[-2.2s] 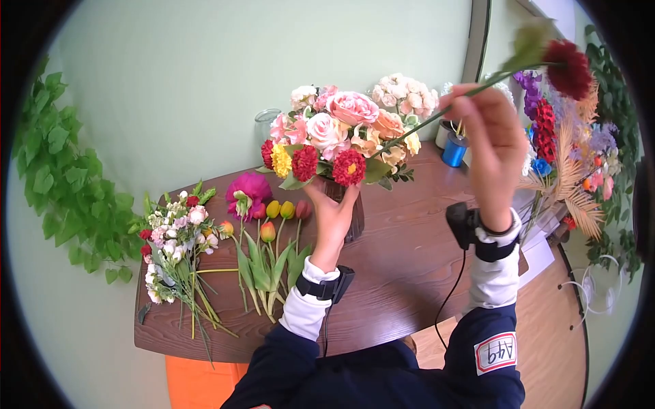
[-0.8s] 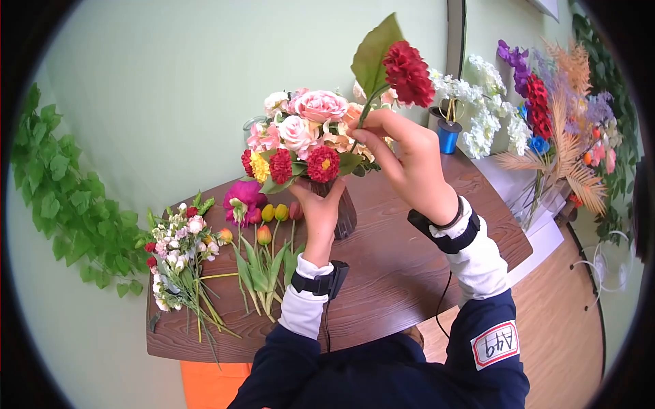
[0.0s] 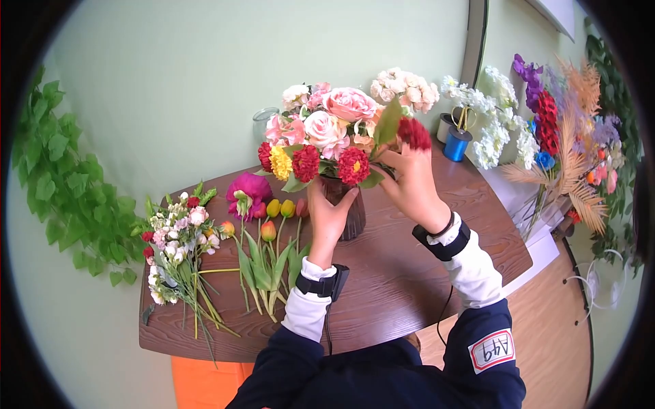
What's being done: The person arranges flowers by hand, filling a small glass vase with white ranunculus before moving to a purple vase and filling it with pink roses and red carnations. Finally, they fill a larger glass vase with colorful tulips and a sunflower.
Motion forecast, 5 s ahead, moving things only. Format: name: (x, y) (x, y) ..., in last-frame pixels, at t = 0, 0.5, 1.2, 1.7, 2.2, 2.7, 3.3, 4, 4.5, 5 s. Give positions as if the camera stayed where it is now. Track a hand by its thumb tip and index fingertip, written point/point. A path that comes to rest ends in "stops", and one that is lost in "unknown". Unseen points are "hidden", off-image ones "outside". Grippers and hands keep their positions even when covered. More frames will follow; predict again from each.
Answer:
dark purple vase with bouquet: (349, 213) (346, 212) (345, 212) (345, 211) (345, 210) (337, 210) (330, 209) (333, 203) hidden hidden
red carnation with leafy stem: (412, 134) (384, 132) (378, 153) (372, 160) (372, 153) (348, 159) (329, 158) (306, 156) stops
red carnation with leafy stem: (147, 236) (147, 236) (147, 236) (147, 236) (147, 236) (147, 236) (147, 236) (147, 236) (149, 236) (137, 204)
left hand: (356, 190)/(332, 171) (355, 190)/(330, 171) (354, 189)/(331, 172) (355, 190)/(330, 169) (350, 190)/(327, 173) (341, 191)/(315, 165) (321, 189)/(311, 173) (164, 269)/(162, 263) (190, 301)/(186, 300) (183, 278)/(178, 274)
right hand: (374, 168)/(378, 161) (367, 152)/(367, 133) (376, 166)/(373, 153) (370, 171)/(374, 160) (371, 169)/(373, 153) (411, 169)/(417, 146) (330, 209)/(337, 174) (327, 202)/(344, 162) unknown

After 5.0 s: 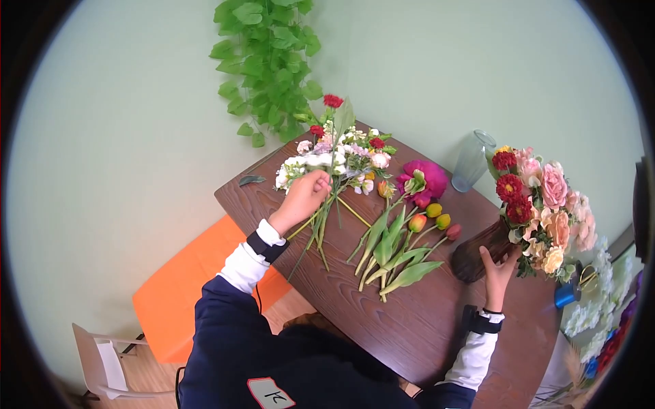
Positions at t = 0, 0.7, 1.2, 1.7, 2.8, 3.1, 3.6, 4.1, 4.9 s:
dark purple vase with bouquet: hidden (488, 256) (513, 258) (492, 259) (490, 262) (494, 266) (497, 268) (506, 274) (499, 269)
red carnation with leafy stem: (333, 101) (495, 201) (516, 275) (596, 344) outside (543, 361) hidden (561, 378) (554, 394)
left hand: (328, 190)/(328, 184) (437, 236)/(442, 226) (472, 270)/(479, 263) (498, 252)/(506, 212) (506, 256)/(509, 215) (509, 257)/(511, 223) (514, 242)/(506, 214) (520, 235)/(516, 230) (516, 235)/(511, 215)

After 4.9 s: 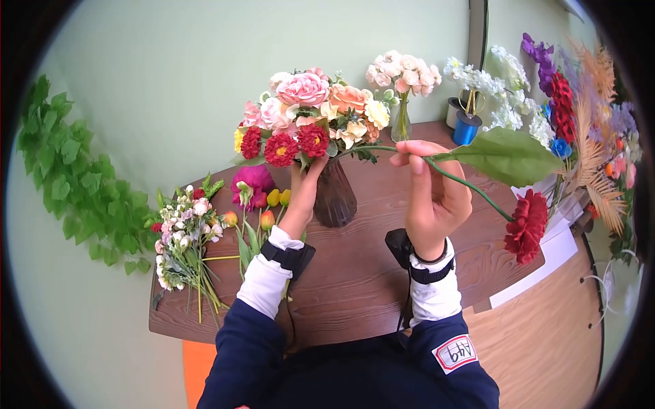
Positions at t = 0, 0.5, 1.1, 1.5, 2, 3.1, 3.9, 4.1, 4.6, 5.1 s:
dark purple vase with bouquet: (334, 195) (332, 195) (329, 196) (328, 198) (325, 199) (326, 198) (317, 213) (328, 207) (332, 199) (332, 202)
red carnation with leafy stem: (312, 140) (312, 140) (312, 140) (312, 140) (312, 140) (312, 140) (356, 146) (357, 141) (318, 149) (354, 140)
red carnation with leafy stem: (527, 226) (514, 202) (370, 99) (363, 125) (349, 120) (338, 139) (353, 122) (364, 125) (351, 147) hidden
left hand: (322, 156)/(312, 144) (323, 157)/(316, 144) (325, 154)/(312, 139) (323, 154)/(316, 141) (322, 154)/(316, 141) (326, 157)/(316, 146) (356, 201)/(319, 181) (361, 196)/(317, 169) (349, 182)/(330, 160) (336, 209)/(307, 177)
right hand: (410, 158)/(409, 145) (403, 151)/(401, 139) (341, 140)/(344, 130) (342, 153)/(343, 136) (347, 140)/(349, 128) (345, 159)/(350, 148) (330, 204)/(333, 174) (330, 201)/(341, 173) (337, 200)/(350, 164) (334, 204)/(340, 166)

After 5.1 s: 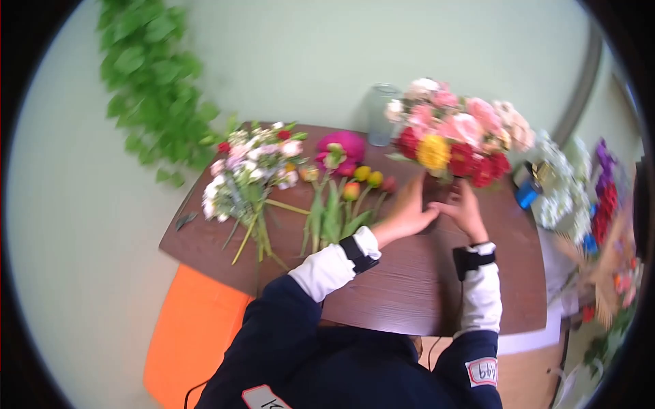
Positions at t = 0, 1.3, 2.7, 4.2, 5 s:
red carnation with thin leaves: (223, 147) (230, 146) (351, 112) (559, 202) (612, 240)
left hand: (435, 210)/(423, 172) (232, 153)/(230, 161) (366, 130)/(377, 124) (451, 193)/(450, 164) (466, 183)/(464, 168)
right hand: (433, 205)/(448, 176) (428, 188)/(438, 173) (436, 213)/(441, 204) (504, 218)/(509, 207) (559, 222)/(564, 212)

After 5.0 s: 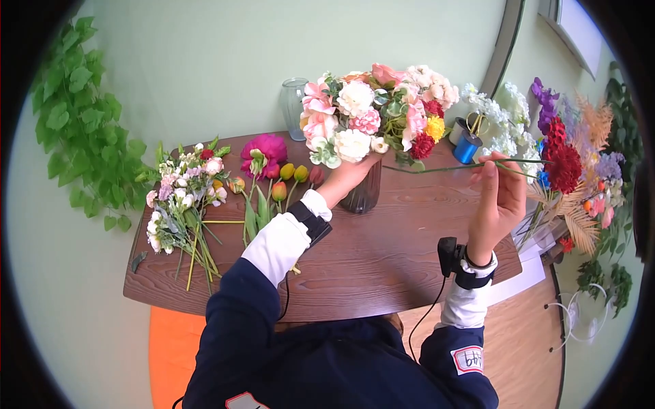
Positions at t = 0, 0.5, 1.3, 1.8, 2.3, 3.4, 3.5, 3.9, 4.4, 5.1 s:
red carnation with thin leaves: (562, 168) (583, 218) (539, 181) (483, 77) (485, 39) (420, 159) (421, 158) (403, 145) (389, 148) (390, 148)
left hand: (384, 153)/(380, 139) (374, 138)/(373, 137) (374, 138)/(376, 136) (375, 140)/(373, 134) (370, 139)/(365, 134) (372, 146)/(372, 136) (373, 146)/(371, 135) (373, 142)/(369, 135) (375, 160)/(372, 143) (375, 161)/(370, 144)
right hand: (489, 165)/(493, 153) (483, 161)/(494, 144) (455, 137)/(453, 121) (423, 112)/(424, 102) (420, 91)/(417, 79) (392, 150)/(391, 140) (391, 150)/(392, 140) (387, 147)/(392, 137) (398, 155)/(403, 140) (405, 158)/(407, 140)

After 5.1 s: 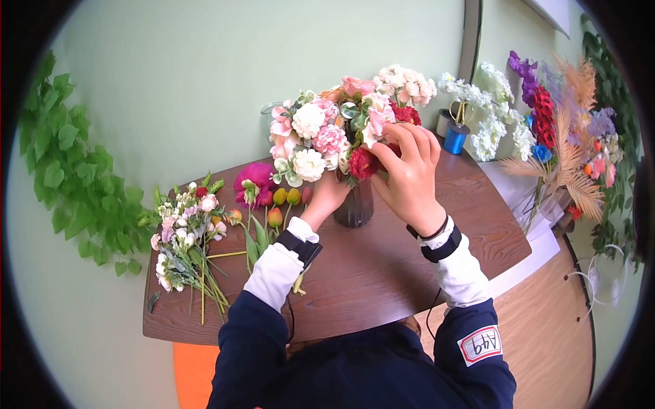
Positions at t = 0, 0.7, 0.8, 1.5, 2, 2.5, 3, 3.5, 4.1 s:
dark purple vase with bouquet: (354, 200) (356, 202) (356, 201) (347, 196) (340, 190) (336, 181) (332, 182) (332, 187) (332, 188)
red carnation with leafy stem: hidden hidden hidden (390, 130) (364, 129) (337, 131) (351, 126) (358, 130) (357, 135)
red carnation with leafy stem: hidden hidden hidden (387, 114) (379, 123) (362, 128) (370, 121) stops
red carnation with thin leaves: (362, 163) (385, 163) (385, 163) (309, 155) (272, 130) (268, 127) (265, 125) (276, 139) (273, 142)
left hand: (358, 174)/(351, 157) (356, 177)/(349, 160) (355, 177)/(349, 161) (347, 180)/(341, 162) (352, 165)/(338, 150) (340, 174)/(324, 161) (333, 175)/(309, 157) (333, 176)/(321, 165) (331, 173)/(316, 159)
right hand: (380, 168)/(377, 151) (380, 165)/(371, 149) (380, 170)/(371, 150) (395, 184)/(399, 155) (331, 185)/(342, 159) (322, 177)/(349, 157) (329, 181)/(342, 156) (332, 186)/(337, 157) (331, 187)/(340, 155)

